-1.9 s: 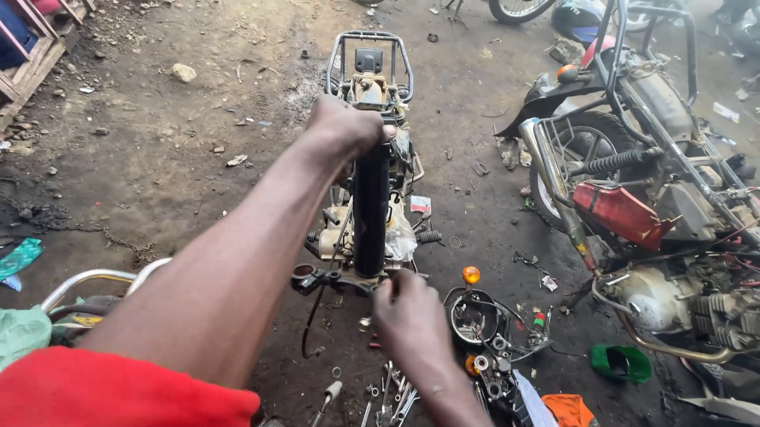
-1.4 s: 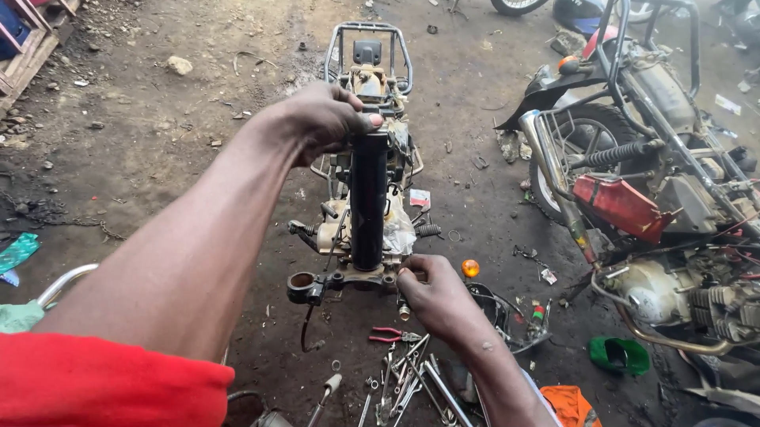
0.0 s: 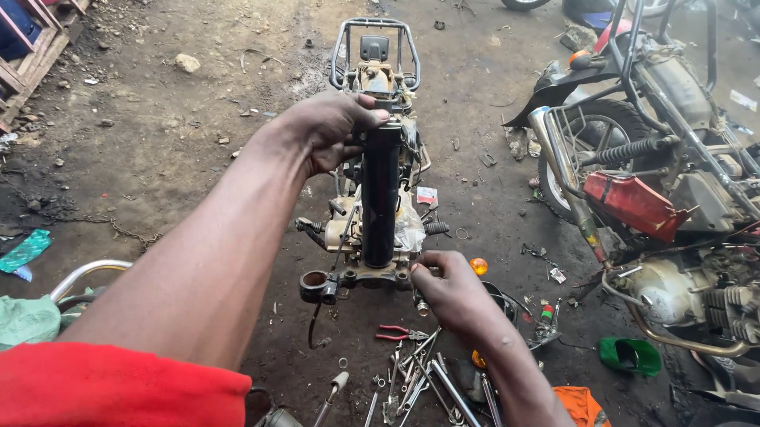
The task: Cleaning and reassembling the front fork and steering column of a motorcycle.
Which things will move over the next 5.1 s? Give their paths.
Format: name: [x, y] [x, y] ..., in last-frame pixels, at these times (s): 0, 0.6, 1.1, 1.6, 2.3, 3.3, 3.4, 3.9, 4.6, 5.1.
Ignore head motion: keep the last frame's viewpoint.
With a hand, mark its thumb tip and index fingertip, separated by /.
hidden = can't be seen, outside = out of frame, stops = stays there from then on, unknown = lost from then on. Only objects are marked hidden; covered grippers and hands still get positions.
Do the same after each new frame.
left hand: [389, 117]/[383, 102] [379, 121]/[384, 120] [404, 113]/[390, 119] [405, 123]/[378, 110] [402, 124]/[360, 105] [388, 124]/[389, 111] [396, 123]/[379, 118] [387, 124]/[386, 107] [404, 286]/[397, 283] [380, 260]/[403, 276]
right hand: [416, 275]/[403, 284] [414, 273]/[416, 288] [407, 275]/[395, 289] [409, 272]/[406, 289] [408, 278]/[399, 294] [412, 274]/[403, 294] [413, 276]/[406, 294] [415, 276]/[407, 296] [360, 125]/[372, 127] [380, 122]/[375, 89]

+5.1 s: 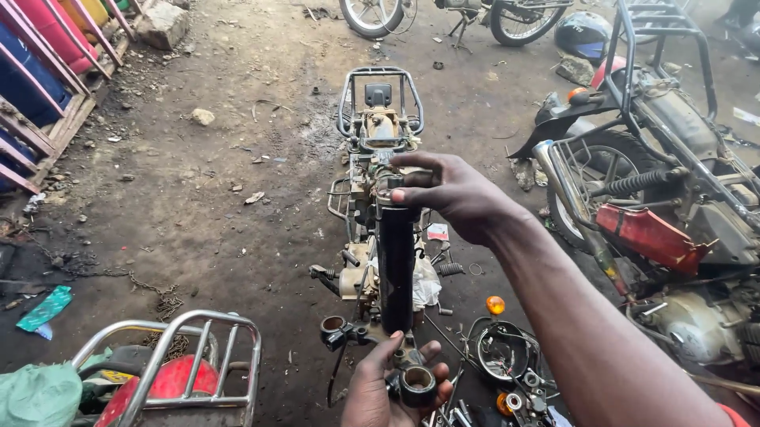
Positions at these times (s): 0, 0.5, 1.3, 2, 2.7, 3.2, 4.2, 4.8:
right hand: [395, 201]/[387, 165] [370, 195]/[389, 172] [378, 196]/[391, 175] [371, 197]/[393, 176] [374, 192]/[404, 182] [385, 195]/[398, 172] [376, 196]/[397, 180] [381, 196]/[387, 177]

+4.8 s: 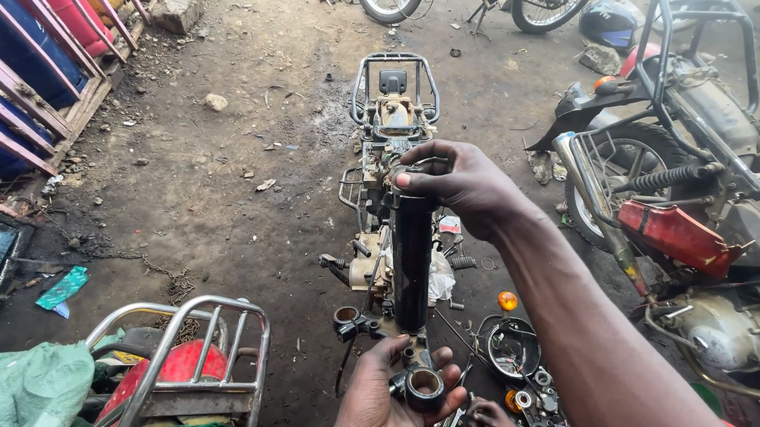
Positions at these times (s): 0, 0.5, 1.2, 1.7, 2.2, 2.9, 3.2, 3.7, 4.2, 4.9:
left hand: [408, 335]/[435, 349] [409, 336]/[432, 347] [410, 337]/[441, 351] [415, 339]/[440, 353] [409, 349]/[422, 349] [409, 346]/[439, 361] [411, 345]/[421, 354] [392, 339]/[416, 349] [434, 352]/[429, 351] [401, 347]/[425, 353]
right hand: [398, 185]/[405, 165] [403, 185]/[415, 172] [397, 184]/[423, 200] [394, 187]/[448, 189] [385, 186]/[448, 183] [431, 191]/[407, 162] [396, 188]/[418, 165] [388, 184]/[425, 166] [383, 187]/[443, 196] [379, 187]/[436, 190]

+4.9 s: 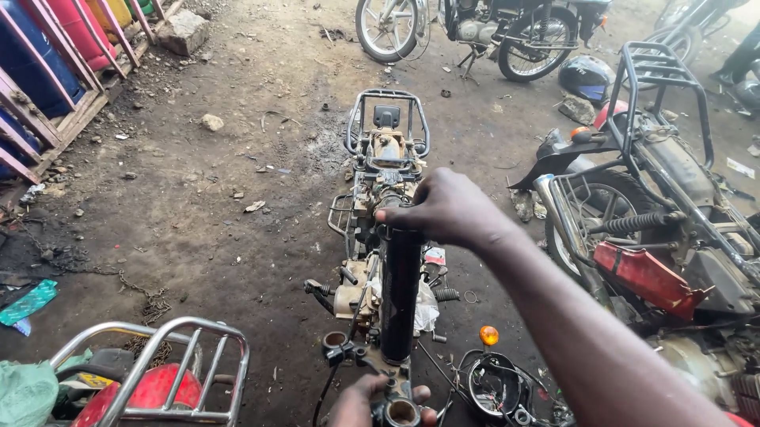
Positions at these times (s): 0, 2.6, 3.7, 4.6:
left hand: [385, 377]/[408, 384] [415, 230]/[415, 205] [418, 226]/[407, 203] [447, 238]/[408, 194]
right hand: [373, 218]/[427, 224] [362, 394]/[375, 392] [418, 378]/[420, 371] [416, 374]/[409, 372]

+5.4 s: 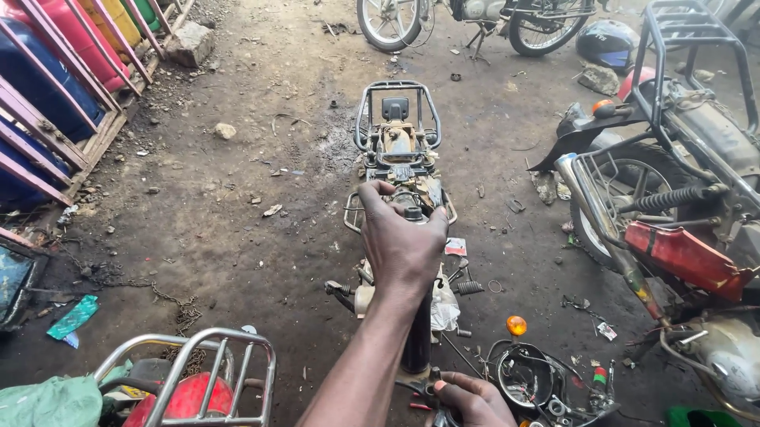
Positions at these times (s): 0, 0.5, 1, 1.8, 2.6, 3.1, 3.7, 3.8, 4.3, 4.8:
left hand: [443, 209]/[397, 193] [420, 234]/[419, 203] [445, 224]/[405, 204] [424, 218]/[420, 226] [418, 231]/[425, 218] [438, 221]/[399, 215] [443, 219]/[406, 213] [429, 213]/[410, 226] [443, 215]/[422, 213] [442, 214]/[408, 211]
right hand: [435, 382]/[428, 378] [436, 383]/[426, 375] [417, 379]/[413, 380] [417, 377]/[418, 349] stops

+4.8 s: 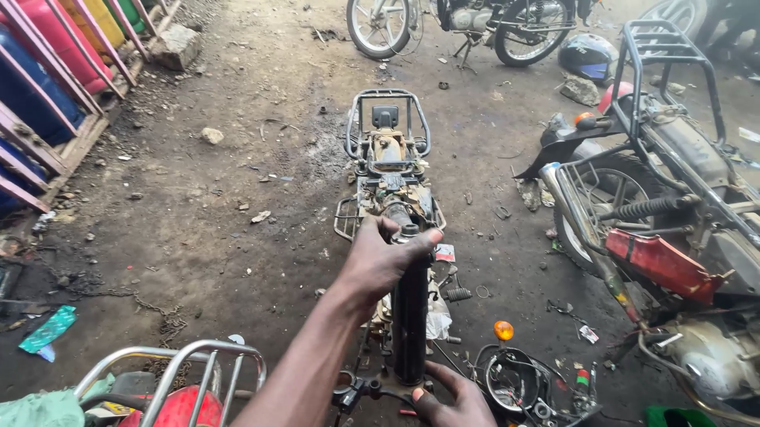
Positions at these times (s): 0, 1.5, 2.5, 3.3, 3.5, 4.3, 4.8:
left hand: [436, 234]/[401, 229] [435, 237]/[394, 230] [436, 228]/[407, 223] [444, 235]/[395, 229] [422, 236]/[426, 232] [415, 225]/[404, 226] [412, 231]/[415, 230]

